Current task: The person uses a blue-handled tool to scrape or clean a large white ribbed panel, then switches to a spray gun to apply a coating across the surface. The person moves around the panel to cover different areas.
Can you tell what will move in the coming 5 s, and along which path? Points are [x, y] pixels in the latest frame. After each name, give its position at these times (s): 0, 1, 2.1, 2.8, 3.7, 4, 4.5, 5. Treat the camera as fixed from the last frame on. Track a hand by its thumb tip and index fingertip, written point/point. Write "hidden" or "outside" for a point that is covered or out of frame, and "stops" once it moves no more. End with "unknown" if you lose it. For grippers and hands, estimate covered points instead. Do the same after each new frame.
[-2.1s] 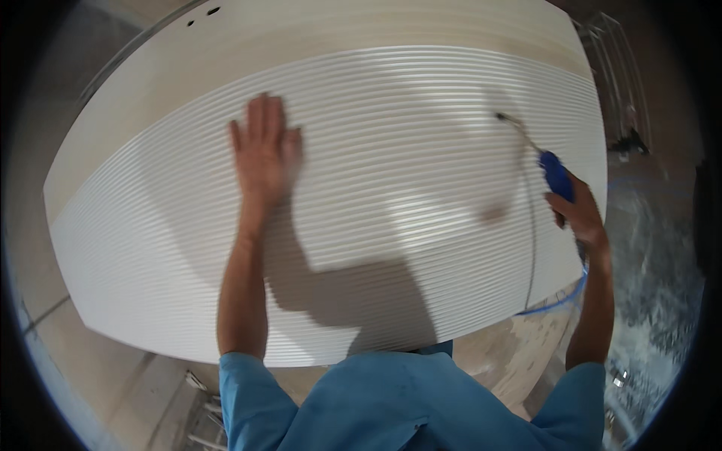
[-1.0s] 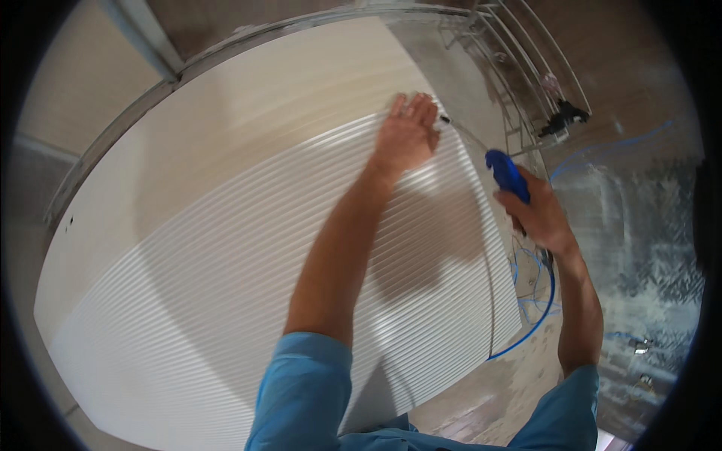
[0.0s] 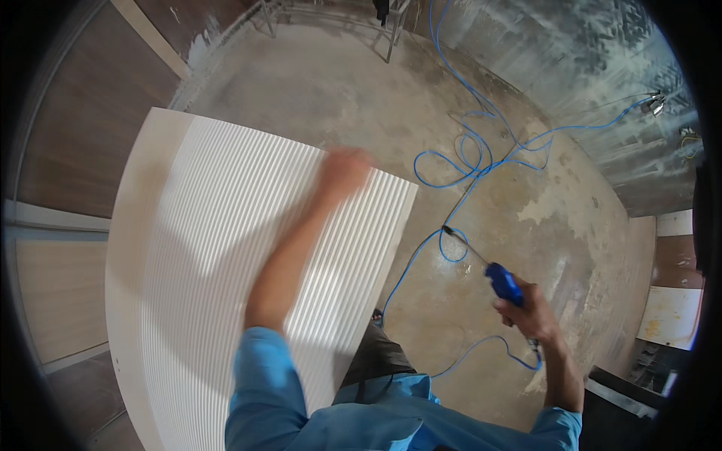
blue-handled air blow gun: [502, 282] [503, 291] [623, 251] hidden hidden hidden hidden hidden
metal spray gun with cup: [654, 105] [654, 105] [654, 105] [660, 113] hidden hidden [636, 173] [604, 357]
blue air hose of the spray gun: [575, 127] [575, 127] [575, 127] [568, 142] [570, 142] [565, 137] [532, 177] [512, 283]
blue air hose of the blow gun: [485, 339] [482, 330] [591, 202] [412, 197] [412, 197] [412, 197] [412, 197] hidden
left hand: [363, 167]/[365, 164] [328, 247]/[317, 211] [571, 153]/[561, 145] [579, 196]/[579, 202] [590, 228]/[585, 231] [586, 232]/[581, 236] [584, 229]/[575, 232] [593, 346]/[584, 378]
right hand: [491, 303]/[495, 279] [494, 292]/[492, 296] [625, 243]/[622, 247] [642, 95]/[644, 99] [634, 87]/[634, 88] [636, 97]/[634, 97] [619, 159]/[612, 160] [627, 334]/[608, 346]

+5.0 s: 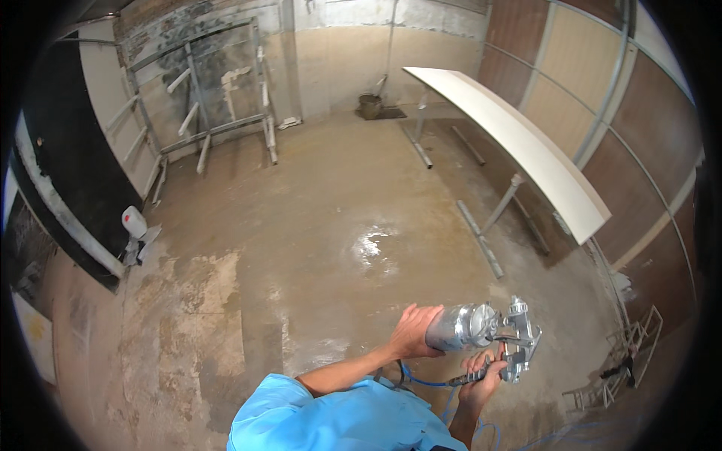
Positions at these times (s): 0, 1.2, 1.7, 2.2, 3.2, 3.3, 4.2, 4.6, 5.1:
metal spray gun with cup: [487, 329] [446, 38] [456, 35] [444, 29] [440, 28] [443, 33] [426, 42] stops
blue air hose of the spray gun: [426, 383] [423, 102] [421, 56] [419, 48] [429, 64] [431, 63] hidden hidden hidden
left hand: [440, 355]/[442, 307] [404, 154]/[401, 160] [382, 48]/[383, 50] [384, 53]/[382, 58] [411, 92]/[411, 94] [410, 85]/[411, 87] [427, 40]/[429, 37] stops
right hand: [507, 364]/[503, 338] [450, 44]/[462, 40] [460, 42]/[470, 39] [449, 35]/[456, 31] [446, 35]/[451, 34] [452, 39]/[456, 37] [439, 53]/[440, 49] stops

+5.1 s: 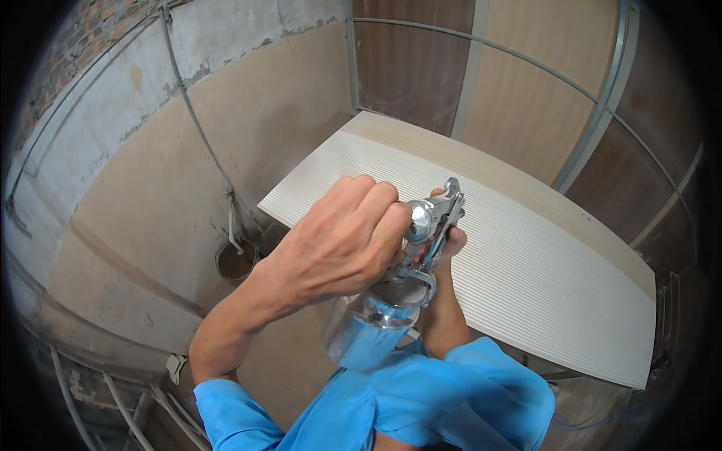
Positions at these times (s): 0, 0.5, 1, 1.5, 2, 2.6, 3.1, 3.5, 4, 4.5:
metal spray gun with cup: [406, 280] [395, 268] [553, 119] [548, 149] [464, 159] [408, 64] [385, 89] [353, 95] [300, 125] [308, 119]
blue air hose of the spray gun: hidden hidden [429, 262] [424, 259] [397, 299] [360, 189] [343, 156] [339, 152] [302, 164] [307, 165]
left hand: [372, 236]/[394, 220] [347, 222]/[364, 205] [406, 298]/[425, 315] [384, 295]/[382, 299] [363, 326]/[359, 328] [294, 287]/[294, 293] [280, 260]/[274, 275] [280, 251]/[274, 264] [280, 234]/[264, 247] [283, 239]/[270, 250]
right hand: [458, 237]/[428, 187] [445, 229]/[419, 182] [580, 164]/[617, 142] [550, 169]/[578, 149] [505, 161]/[516, 141] [419, 34]/[423, 37] [384, 74]/[385, 72] [353, 85]/[356, 86] [305, 122]/[303, 114] [308, 112]/[310, 112]

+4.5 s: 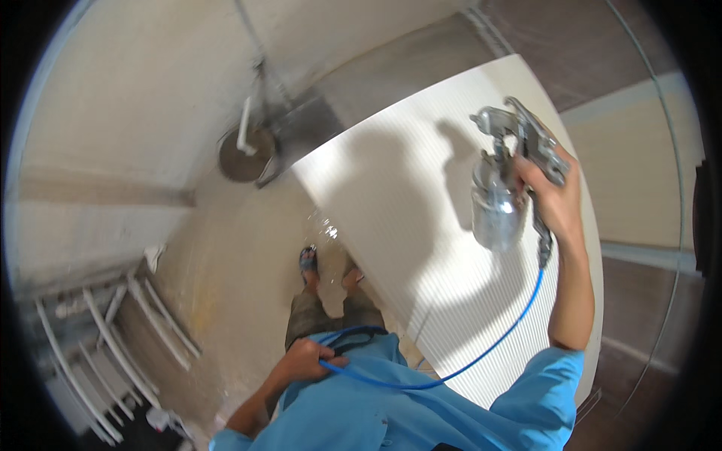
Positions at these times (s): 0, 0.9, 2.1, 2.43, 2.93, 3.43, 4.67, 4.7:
metal spray gun with cup: [504, 169] [550, 92] [555, 153] [545, 155] [575, 265] [573, 228] [578, 302] [576, 310]
blue air hose of the spray gun: [451, 377] [522, 270] [407, 342] [427, 325] [451, 326] [443, 253] [466, 353] [465, 358]
left hand: [347, 364]/[323, 369] [366, 349]/[353, 346] [241, 329]/[231, 316] [256, 329]/[256, 324] [259, 275]/[267, 276] [253, 215]/[243, 219] [289, 317]/[291, 312] [289, 323]/[290, 318]
right hand: [519, 159]/[517, 147] [557, 74]/[555, 55] [591, 140]/[589, 137] [574, 136]/[573, 139] [597, 258]/[602, 256] [599, 228]/[597, 230] [597, 292]/[600, 290] [595, 303]/[598, 301]

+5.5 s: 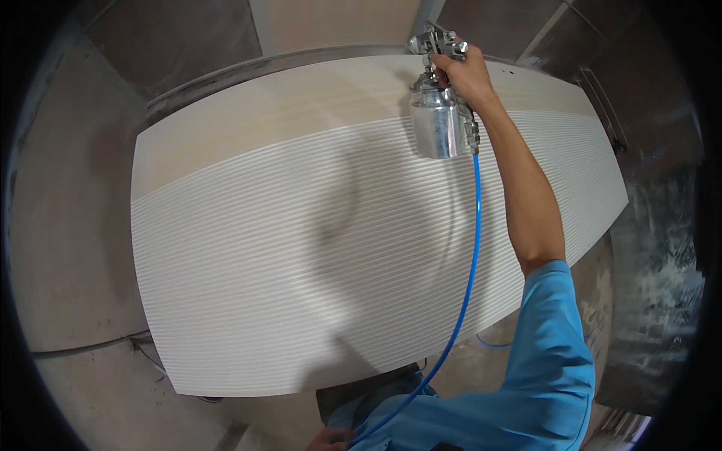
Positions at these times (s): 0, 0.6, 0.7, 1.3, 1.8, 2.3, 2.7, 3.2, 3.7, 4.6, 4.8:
metal spray gun with cup: [437, 92] [423, 60] [436, 68] [544, 113] [497, 111] [246, 96] [514, 76] [643, 150] [645, 139] [669, 139] [665, 148]
blue air hose of the spray gun: [463, 316] [524, 284] [514, 289] [514, 283] [508, 308] [396, 399] [614, 338] [662, 243] [676, 249] [691, 213] [685, 211]
left hand: [356, 444]/[364, 440] [410, 441]/[406, 439] [406, 437]/[399, 439] [413, 405]/[404, 416] [374, 429]/[369, 434] outside outside [632, 323]/[622, 338] [637, 338]/[629, 351] [671, 294]/[668, 298] [670, 269]/[668, 273]
right hand: [433, 56]/[439, 62] [415, 21]/[420, 30] [426, 31]/[433, 38] [546, 82]/[552, 72] [500, 81]/[501, 85] [236, 43]/[247, 47] [514, 29]/[518, 36] [647, 135]/[645, 128] [651, 122]/[650, 121] [670, 127]/[668, 126] [667, 139]/[665, 135]

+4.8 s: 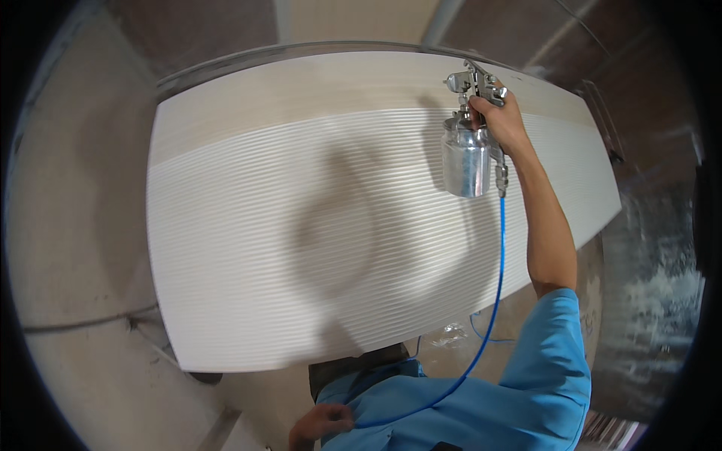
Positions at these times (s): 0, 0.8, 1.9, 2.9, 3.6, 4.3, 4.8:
metal spray gun with cup: [468, 127] [437, 158] [607, 161] [603, 173] [628, 177] [618, 177] [537, 198]
blue air hose of the spray gun: [487, 335] [439, 357] [622, 256] [622, 268] [644, 248] [608, 264] [560, 295]
left hand: [354, 424]/[355, 423] [330, 415]/[331, 416] [558, 335]/[554, 337] [552, 352]/[548, 355] [606, 316]/[604, 320] [550, 321]/[546, 325] [502, 360]/[499, 363]
right hand: [471, 100]/[470, 88] [452, 129]/[456, 127] [610, 147]/[610, 145] [607, 159]/[606, 154] [630, 165]/[629, 161] [623, 167]/[625, 157] [546, 184]/[543, 179]

